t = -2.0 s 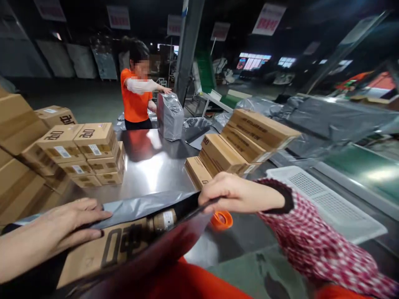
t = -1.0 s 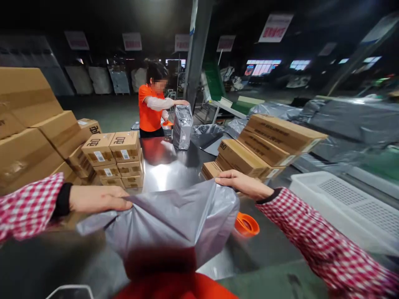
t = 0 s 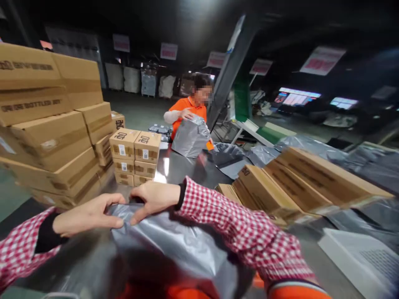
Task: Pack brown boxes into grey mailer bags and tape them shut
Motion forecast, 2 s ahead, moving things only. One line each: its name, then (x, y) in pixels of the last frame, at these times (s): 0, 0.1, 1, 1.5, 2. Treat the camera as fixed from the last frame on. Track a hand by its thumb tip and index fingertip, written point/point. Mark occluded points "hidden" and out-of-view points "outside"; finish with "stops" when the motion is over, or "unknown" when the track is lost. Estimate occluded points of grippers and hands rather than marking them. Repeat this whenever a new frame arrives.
left hand: (128, 219)/(125, 215) (126, 219)/(118, 217) (118, 211)/(113, 211) (119, 205)/(109, 200) (120, 203)/(109, 196)
right hand: (130, 228)/(132, 204) (130, 226)/(130, 210) (128, 218)/(124, 210) (126, 204)/(115, 196) (129, 200)/(129, 204)

